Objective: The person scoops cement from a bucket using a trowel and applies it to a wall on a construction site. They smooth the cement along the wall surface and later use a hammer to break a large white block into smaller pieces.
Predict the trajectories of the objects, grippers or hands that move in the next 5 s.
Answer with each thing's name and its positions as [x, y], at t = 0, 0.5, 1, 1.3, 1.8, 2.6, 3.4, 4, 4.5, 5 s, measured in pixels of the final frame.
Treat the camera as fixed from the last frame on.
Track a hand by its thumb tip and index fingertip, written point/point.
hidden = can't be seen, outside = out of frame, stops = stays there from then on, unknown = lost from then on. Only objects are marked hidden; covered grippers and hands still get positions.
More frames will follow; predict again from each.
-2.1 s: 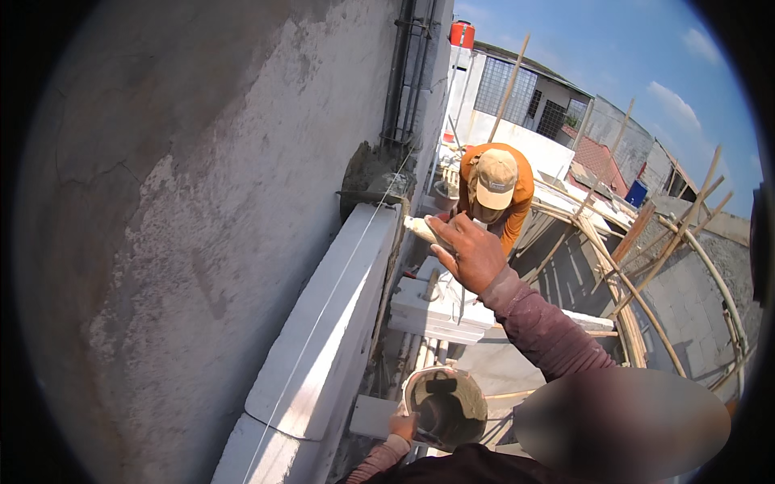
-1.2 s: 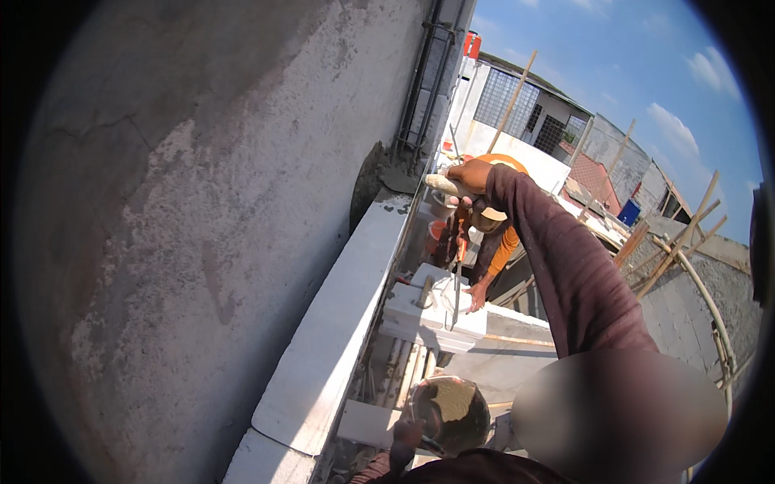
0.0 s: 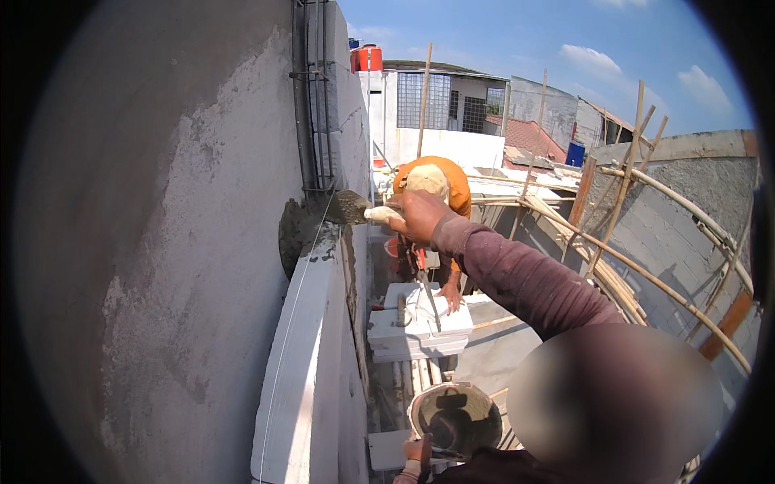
steel trowel with pale handle: [362, 212] [338, 252] [349, 230] [362, 217] [367, 266] [498, 418] [517, 424] [507, 435] [511, 395] [379, 232]
cement-stained mortar bucket: [455, 420] [458, 425] [460, 425] [457, 425] [443, 418] [481, 420] [522, 422] [544, 412] [468, 404] [448, 425]
left hand: [432, 435]/[427, 431] [434, 440]/[429, 440] [436, 439]/[432, 440] [433, 439]/[430, 439] [424, 434]/[422, 431] [451, 427]/[451, 421] [504, 408]/[501, 400] [520, 413]/[516, 403] [438, 419]/[435, 413] [419, 444]/[416, 441]
right hand: [393, 218]/[395, 209] [387, 274]/[370, 254] [379, 253]/[371, 232] [388, 246]/[384, 225] [405, 310]/[400, 279] [507, 443]/[513, 428] [503, 453]/[509, 445] [523, 442]/[515, 445] [541, 416]/[526, 417] [405, 251]/[397, 258]

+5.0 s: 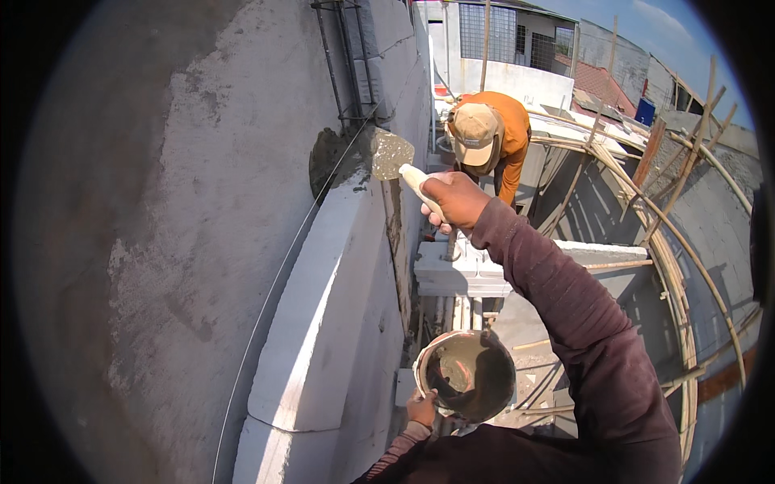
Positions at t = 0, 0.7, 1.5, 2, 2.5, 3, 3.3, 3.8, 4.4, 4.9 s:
steel trowel with pale handle: [401, 167] [367, 152] [365, 167] [516, 287] [513, 463] outside outside outside outside outside
cement-stained mortar bucket: [465, 376] [473, 373] [476, 375] [473, 367] [485, 377] [545, 364] [568, 387] [565, 412] [546, 429] [538, 437]
left hand: [434, 391]/[431, 387] [444, 386]/[442, 384] [449, 385]/[444, 384] [440, 377]/[434, 373] [451, 362]/[448, 363] [513, 347]/[509, 343] [544, 367]/[546, 361] [553, 400]/[560, 391] [524, 426]/[528, 417] [428, 402]/[426, 394]
right hand: [428, 189]/[421, 196] [389, 139]/[387, 153] [399, 152]/[405, 168] [548, 334]/[538, 334] outside outside outside outside outside outside

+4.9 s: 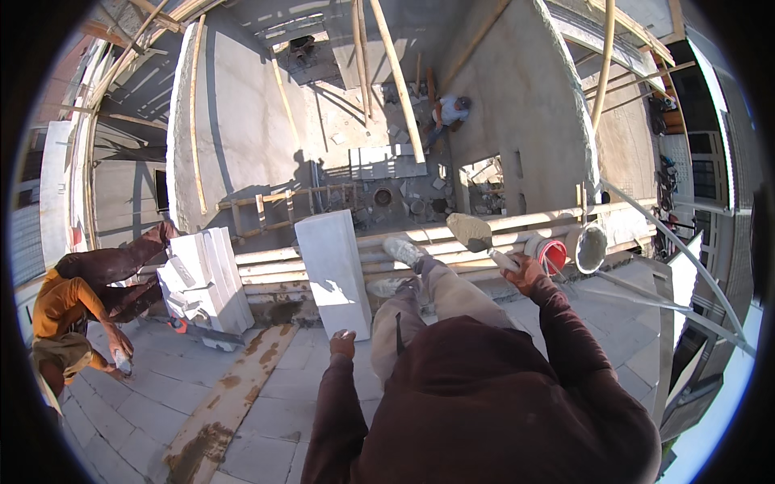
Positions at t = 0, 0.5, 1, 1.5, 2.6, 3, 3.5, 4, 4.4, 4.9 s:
steel trowel with pale handle: [482, 241] [480, 234] [496, 265] [493, 327] [569, 258] [521, 196] [492, 198] [410, 258] [302, 463] outside
left hand: [355, 329]/[348, 326] [342, 310]/[338, 307] [352, 257]/[348, 254] [351, 247]/[349, 247] [443, 333]/[433, 328] [435, 357]/[430, 355] [434, 420]/[424, 421] outside outside outside
right hand: [502, 270]/[509, 260] [491, 258]/[499, 254] [490, 282]/[488, 293] [484, 335]/[477, 340] [579, 267]/[580, 273] [541, 218]/[545, 216] [514, 204]/[525, 198] [435, 256]/[443, 246] [335, 449]/[321, 437] outside

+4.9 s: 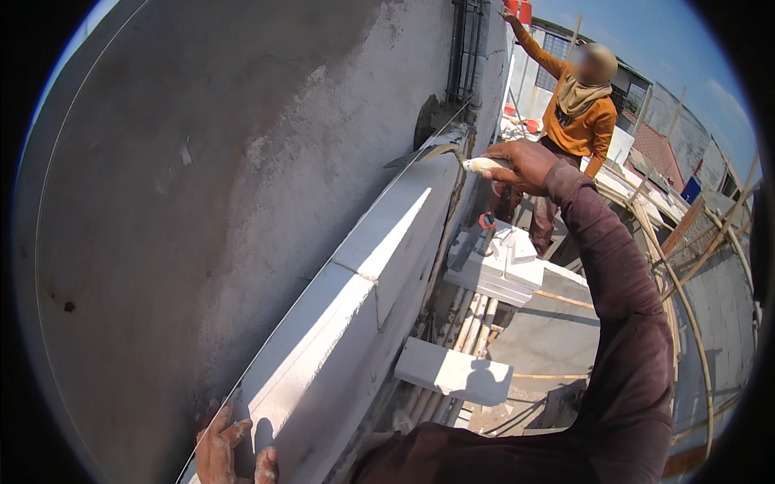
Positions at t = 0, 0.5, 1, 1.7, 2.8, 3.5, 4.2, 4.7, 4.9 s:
steel trowel with pale handle: [448, 155] [432, 152] [429, 160] [474, 154] [477, 245] [469, 178] [479, 133] [448, 119] [436, 128]
left hand: [260, 452]/[243, 424] [260, 448]/[240, 421] [260, 452]/[237, 426] [264, 453]/[243, 426] [242, 449]/[225, 426] [213, 439]/[198, 422] [206, 440]/[192, 430] [202, 426]/[201, 434] [206, 429]/[205, 437]
right hand: [488, 175]/[488, 161] [446, 161]/[447, 144] [453, 168]/[454, 153] [504, 147]/[494, 166] [506, 257]/[496, 270] [488, 208]/[488, 189] [501, 162]/[500, 145] [461, 131]/[460, 123] [464, 134]/[464, 130]

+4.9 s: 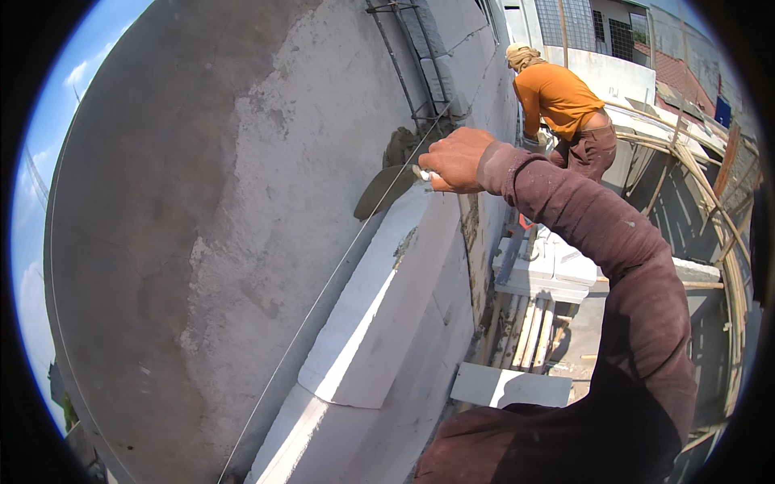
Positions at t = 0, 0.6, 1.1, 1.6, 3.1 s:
steel trowel with pale handle: [402, 181] [482, 187] [445, 208] [464, 153] [382, 303]
right hand: [437, 179]/[439, 169] [503, 169]/[512, 184] [479, 227]/[476, 208] [484, 177]/[486, 166] [430, 309]/[413, 294]

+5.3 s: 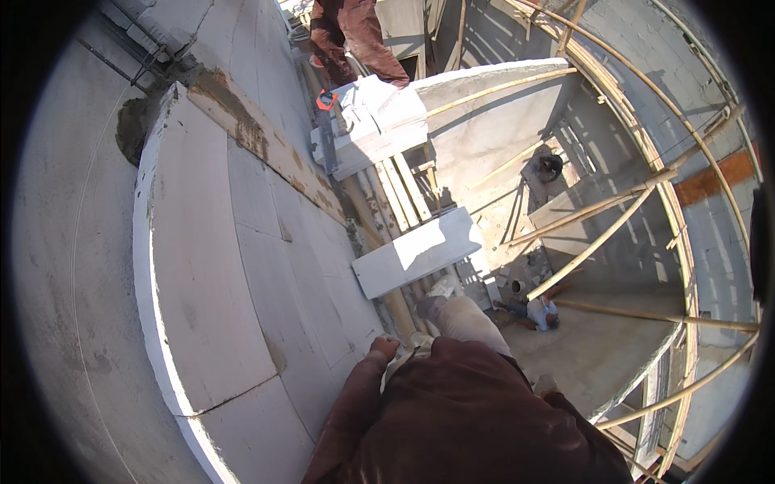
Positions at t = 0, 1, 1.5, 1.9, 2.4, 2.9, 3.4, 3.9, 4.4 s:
steel trowel with pale handle: [533, 373] [520, 270] [518, 243] [515, 218] [471, 189] [491, 206] [488, 229] [481, 265] [439, 342]
hand saw with orange handle: [327, 131] [327, 131] [327, 131] [327, 131] [328, 134] [317, 121] [300, 100] [401, 138] [533, 213]
left hand: [399, 339]/[395, 341] [335, 261]/[335, 250] [355, 230]/[355, 227] [348, 168]/[349, 180] [322, 170]/[329, 183] [307, 154]/[307, 158] [280, 92]/[281, 97] [437, 87]/[431, 88] [554, 169]/[552, 162]
right hand: [532, 396]/[539, 390] [521, 284]/[520, 294] [511, 317]/[514, 326] [524, 232]/[527, 238] [482, 194]/[486, 197] [496, 218]/[500, 224] [487, 241]/[491, 249] [466, 271]/[467, 281] [427, 334]/[419, 340]

